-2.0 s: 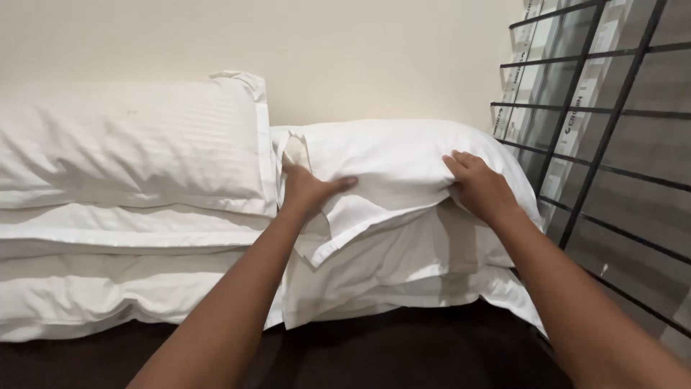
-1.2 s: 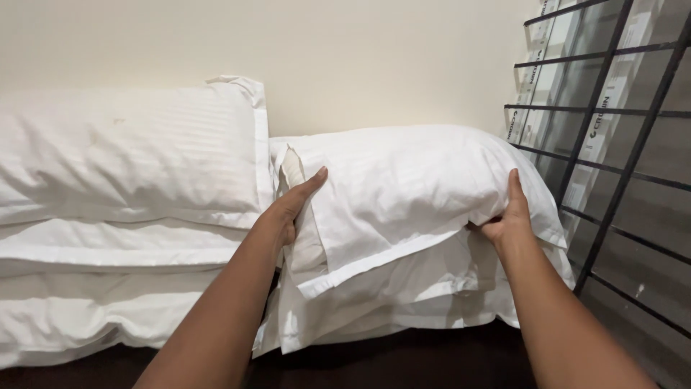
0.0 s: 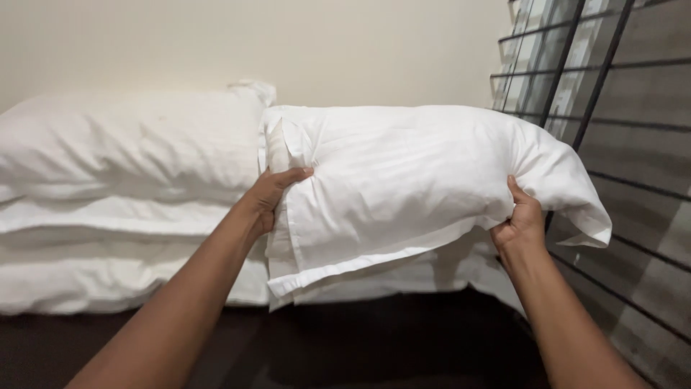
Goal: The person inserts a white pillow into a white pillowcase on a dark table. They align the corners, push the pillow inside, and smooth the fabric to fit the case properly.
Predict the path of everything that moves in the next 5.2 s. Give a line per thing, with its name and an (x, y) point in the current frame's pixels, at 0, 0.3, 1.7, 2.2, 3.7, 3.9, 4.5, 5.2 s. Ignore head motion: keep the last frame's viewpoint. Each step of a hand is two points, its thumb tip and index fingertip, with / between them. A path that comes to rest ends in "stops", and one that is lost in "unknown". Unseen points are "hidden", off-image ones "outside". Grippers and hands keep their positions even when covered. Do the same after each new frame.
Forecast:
off-white pillow: (281, 221) (254, 264) outside outside outside outside outside outside
white pillowcase: (421, 184) (418, 217) outside outside outside outside outside outside
left hand: (311, 174)/(311, 165) (286, 205)/(294, 194) outside outside (211, 320)/(220, 322) (215, 322)/(217, 321) (221, 331)/(231, 321) (212, 313)/(229, 314)
right hand: (511, 177)/(496, 174) (520, 210)/(501, 204) outside (143, 365)/(153, 343) (230, 303)/(234, 298) (230, 306)/(233, 298) (234, 314)/(247, 306) (233, 316)/(236, 312)

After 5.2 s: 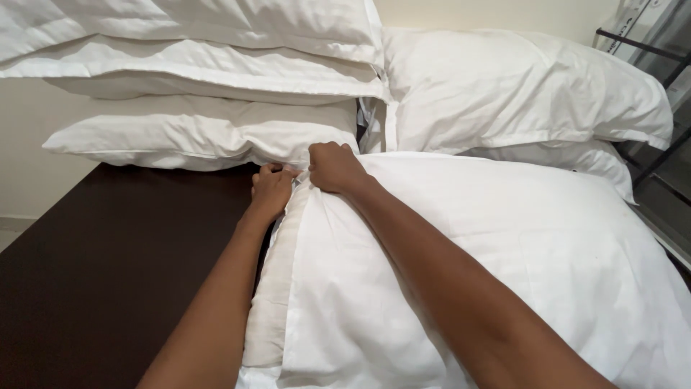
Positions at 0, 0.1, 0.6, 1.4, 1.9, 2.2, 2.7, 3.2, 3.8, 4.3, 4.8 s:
off-white pillow: (274, 281) (274, 279) (265, 279) (264, 282) (265, 279) (267, 274) (263, 284) (274, 260) (277, 259) (286, 237) (291, 225)
white pillowcase: (470, 270) (471, 269) (467, 270) (469, 277) (467, 279) (468, 279) (465, 279) (467, 279) (471, 279) (471, 268) (473, 256)
left hand: (289, 169)/(301, 174) (287, 166)/(294, 171) (298, 179)/(297, 187) (299, 180)/(303, 174) (299, 181)/(301, 179) (301, 182)/(301, 180) (300, 180)/(301, 181) (299, 178)/(298, 180) (293, 173)/(294, 187) (280, 188)/(288, 205) (288, 254)/(287, 272)
right hand: (316, 172)/(317, 169) (316, 167)/(315, 164) (311, 155)/(316, 158) (298, 158)/(305, 160) (327, 159)/(336, 163) (346, 153)/(344, 155) (286, 201)/(298, 180) (330, 211)/(321, 186) (309, 267)/(310, 218) (279, 302)/(310, 220) (290, 276)/(306, 213)

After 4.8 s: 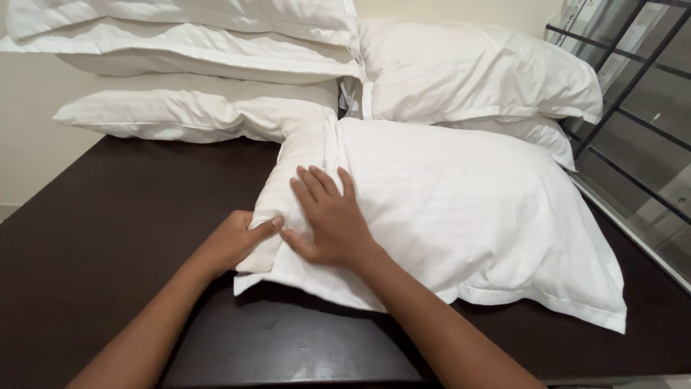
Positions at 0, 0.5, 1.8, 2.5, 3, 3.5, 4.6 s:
off-white pillow: (283, 197) (291, 175) (292, 198) (277, 207) (288, 202) (297, 208) (300, 213)
white pillowcase: (443, 216) (449, 217) (461, 216) (460, 214) (463, 214) (461, 214) (465, 224)
left hand: (281, 222)/(280, 240) (256, 211)/(270, 217) (258, 213)/(268, 217) (256, 216)/(267, 218) (253, 219)/(265, 231) (287, 136)/(297, 150) (287, 143)/(294, 142)
right hand: (284, 237)/(297, 182) (249, 269)/(260, 198) (347, 264)/(335, 207) (285, 184)/(297, 151) (331, 150)/(332, 138) (337, 156)/(336, 137) (311, 115)/(320, 121)

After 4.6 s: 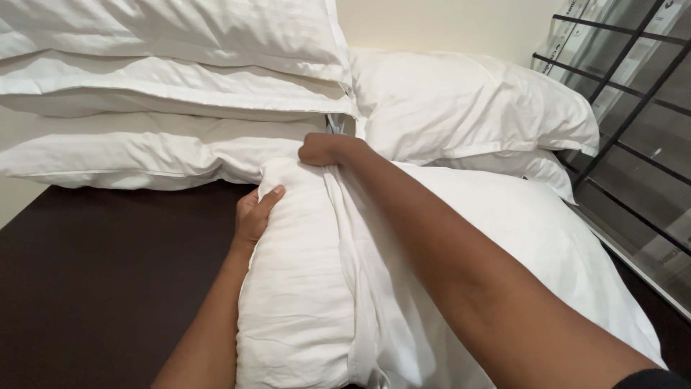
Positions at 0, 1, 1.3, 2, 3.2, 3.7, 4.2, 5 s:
white pillowcase: (486, 276) (493, 284) (495, 282) (496, 290) (511, 291) (518, 290) (530, 288) (528, 282)
left hand: (280, 189)/(287, 186) (280, 191)/(287, 189) (280, 191)/(286, 187) (279, 192)/(281, 196) (258, 286)/(278, 280) (259, 288)/(276, 281) (262, 291)/(277, 281) (265, 241)/(279, 254)
right hand: (305, 155)/(314, 159) (347, 165)/(343, 170) (362, 169)/(352, 170) (353, 265)/(353, 213) (306, 370)/(315, 269) (382, 317)/(357, 258) (406, 318)/(379, 257) (355, 281)/(377, 217)

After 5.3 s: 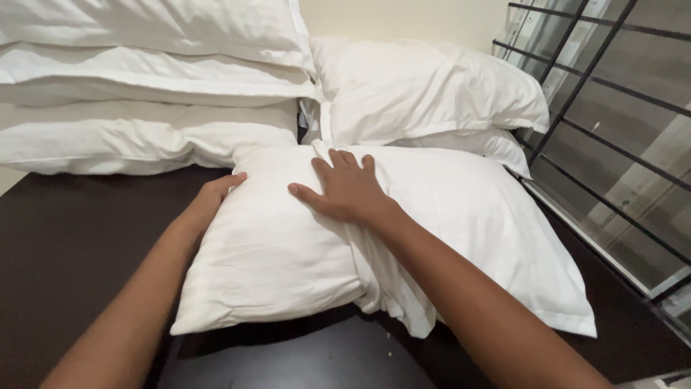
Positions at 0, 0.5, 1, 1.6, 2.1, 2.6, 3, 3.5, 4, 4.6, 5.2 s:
off-white pillow: (275, 238) (275, 254) (280, 237) (278, 240) (281, 245) (283, 248) (282, 249) (275, 251) (273, 254) (268, 244) (273, 232)
white pillowcase: (459, 238) (463, 253) (450, 237) (447, 247) (449, 252) (452, 254) (455, 253) (450, 249) (456, 251) (450, 241) (454, 240)
left hand: (244, 174)/(261, 189) (244, 174)/(259, 188) (238, 184)/(253, 160) (237, 186)/(251, 166) (236, 187)/(250, 167) (238, 187)/(249, 170) (239, 187)/(249, 175) (235, 187)/(248, 179) (227, 194)/(241, 206) (220, 265)/(214, 282) (226, 236)/(241, 247)
right hand: (293, 190)/(318, 162) (276, 163)/(306, 159) (276, 128)/(268, 134) (338, 155)/(337, 162) (345, 159)/(336, 158) (356, 161)/(346, 161) (347, 172)/(345, 164) (341, 229)/(335, 183) (343, 222)/(335, 184) (318, 235)/(320, 201) (304, 303)/(302, 227)

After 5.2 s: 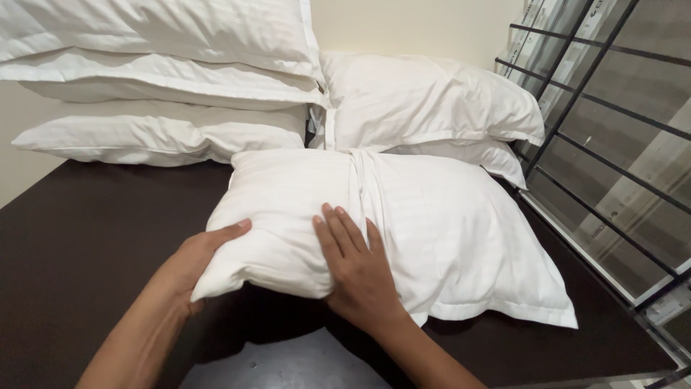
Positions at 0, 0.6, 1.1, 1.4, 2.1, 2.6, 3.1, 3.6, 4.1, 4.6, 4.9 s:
off-white pillow: (289, 225) (299, 221) (289, 230) (286, 227) (286, 245) (291, 242) (294, 233) (298, 236) (295, 238) (293, 241) (289, 243)
white pillowcase: (459, 238) (477, 236) (475, 237) (468, 235) (458, 235) (448, 238) (453, 237) (456, 242) (444, 241) (452, 249) (450, 243)
left hand: (248, 225)/(259, 239) (244, 221)/(243, 245) (245, 209)/(246, 228) (261, 175)/(260, 192) (255, 181)/(262, 185) (253, 178)/(259, 172) (249, 179)/(258, 167) (252, 180)/(259, 168) (250, 181)/(256, 172) (254, 183)/(257, 176) (251, 183)/(255, 181)
right hand: (316, 291)/(317, 220) (398, 261)/(375, 212) (343, 288)/(359, 211) (337, 241)/(341, 194) (307, 168)/(317, 163) (292, 145)/(311, 158) (319, 158)/(321, 164) (358, 163)/(349, 170) (356, 163)/(360, 170) (375, 161)/(367, 165) (362, 174)/(364, 170)

